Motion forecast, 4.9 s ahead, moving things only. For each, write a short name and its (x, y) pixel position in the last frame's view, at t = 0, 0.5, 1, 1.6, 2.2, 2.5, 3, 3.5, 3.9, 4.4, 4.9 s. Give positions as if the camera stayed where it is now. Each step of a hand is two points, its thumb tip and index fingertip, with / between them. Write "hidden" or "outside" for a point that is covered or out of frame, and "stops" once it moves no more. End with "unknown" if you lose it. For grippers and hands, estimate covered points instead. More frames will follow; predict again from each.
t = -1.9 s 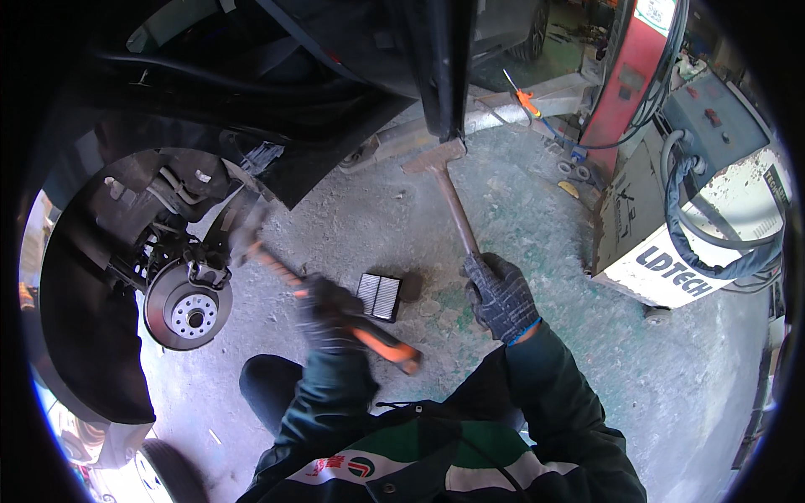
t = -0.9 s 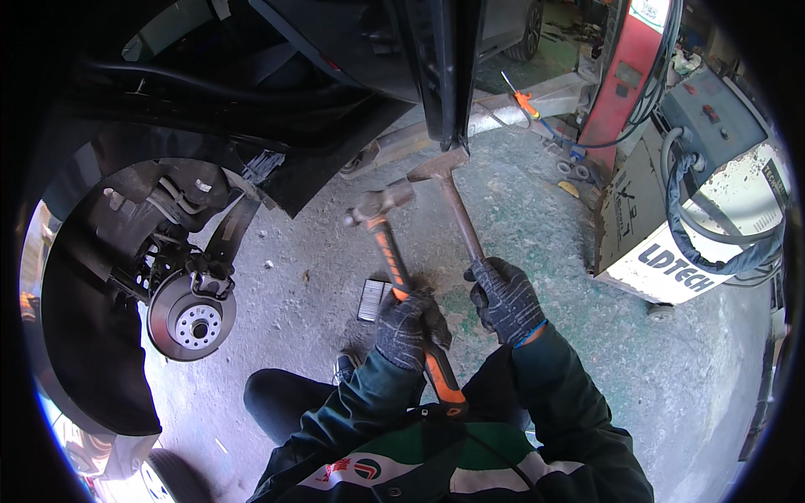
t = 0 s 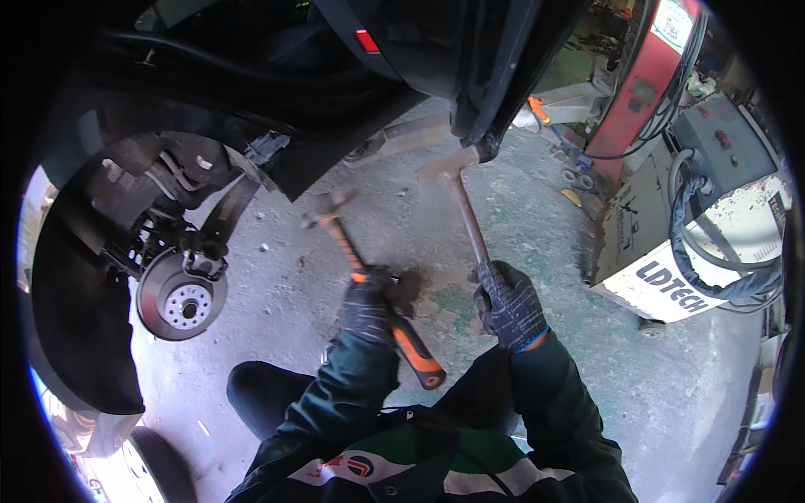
ball-peen hammer with orange and black handle: (360, 273) (380, 288) (392, 286) (416, 271) (400, 275) (374, 284) (390, 282) (397, 271) (429, 268) (359, 287) (384, 286)
rusty cross-peen hammer with brown handle: (470, 224) (482, 230) (481, 223) (483, 224) (490, 222) (482, 222) (482, 223) (481, 223) stops
left hand: (382, 272)/(387, 278) (401, 290)/(402, 291) (413, 286)/(411, 291) (432, 279)/(433, 277) (418, 281)/(419, 282) (394, 281)/(396, 283) (410, 282)/(411, 284) (413, 280)/(415, 280) (430, 264)/(430, 269) (378, 286)/(380, 287) (405, 285)/(405, 287)
right hand: (484, 266)/(473, 278) (494, 268)/(485, 280) (489, 257)/(482, 268) (493, 256)/(482, 269) (498, 258)/(488, 269) (491, 256)/(484, 268) (489, 257)/(481, 270) (487, 254)/(478, 267) (488, 257)/(482, 269) stops

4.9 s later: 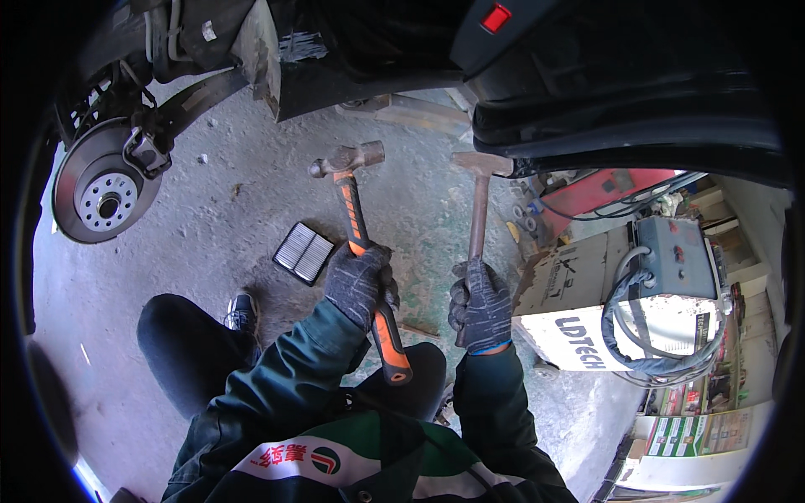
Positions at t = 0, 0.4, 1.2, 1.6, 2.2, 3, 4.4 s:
ball-peen hammer with orange and black handle: (360, 245) (370, 242) (396, 239) (405, 236) (366, 247) (292, 219) (307, 211)
rusty cross-peen hammer with brown handle: (478, 226) (488, 225) (488, 224) (487, 221) (476, 228) (487, 223) (487, 209)
left hand: (385, 252)/(382, 254) (395, 252)/(392, 256) (410, 256)/(406, 255) (381, 239)/(382, 246) (390, 257)/(388, 262) (322, 218)/(323, 224) (340, 188)/(342, 204)

